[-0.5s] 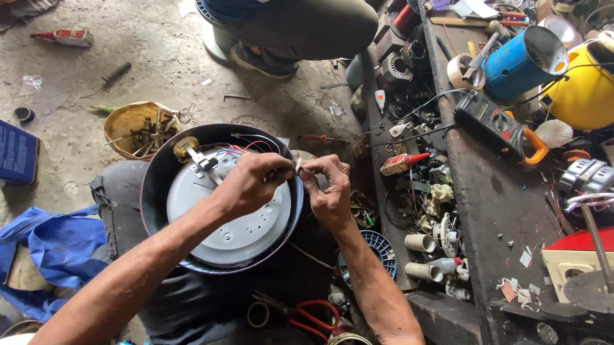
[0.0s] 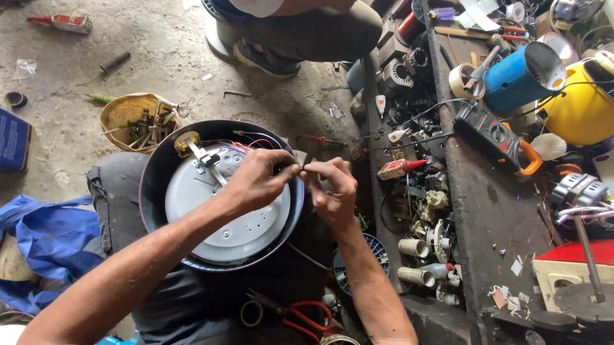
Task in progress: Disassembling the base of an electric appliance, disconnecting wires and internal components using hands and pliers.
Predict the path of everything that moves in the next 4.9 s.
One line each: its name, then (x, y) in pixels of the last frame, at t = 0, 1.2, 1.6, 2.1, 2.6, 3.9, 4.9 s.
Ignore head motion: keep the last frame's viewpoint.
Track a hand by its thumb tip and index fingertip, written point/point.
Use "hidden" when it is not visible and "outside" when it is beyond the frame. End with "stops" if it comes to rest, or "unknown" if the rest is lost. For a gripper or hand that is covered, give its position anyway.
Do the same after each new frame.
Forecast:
left hand: (297, 167)/(301, 166) (297, 172)/(301, 176) (296, 168)/(298, 174) (292, 177)/(301, 178) (290, 173)/(294, 171) (295, 175)/(300, 180) (297, 174)/(296, 175)

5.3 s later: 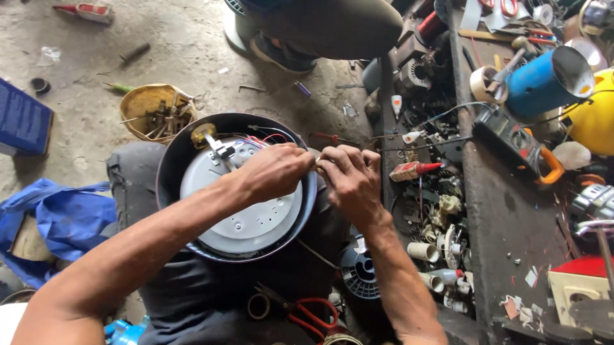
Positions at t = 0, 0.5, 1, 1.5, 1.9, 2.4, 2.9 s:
round black appliance body with metal plate: (237, 188) (237, 188) (237, 188) (227, 181) (219, 179) (230, 181) (239, 194)
red-handled scissors: (302, 311) (302, 311) (302, 311) (305, 310) (349, 329) (524, 263) (516, 247)
black electrical tape roll: (258, 306) (258, 306) (258, 306) (251, 302) (332, 276) (519, 190) (504, 204)
left hand: (304, 170)/(304, 170) (307, 175)/(310, 176) (187, 120)/(190, 113) (203, 122)/(198, 132) (181, 107)/(186, 111) (162, 121)/(168, 125) (213, 101)/(210, 113)
right hand: (316, 166)/(318, 166) (320, 169)/(323, 173) (298, 295)/(308, 292) (244, 319)/(242, 300) (352, 279)/(339, 272) (514, 194)/(528, 194) (302, 226)/(302, 205)

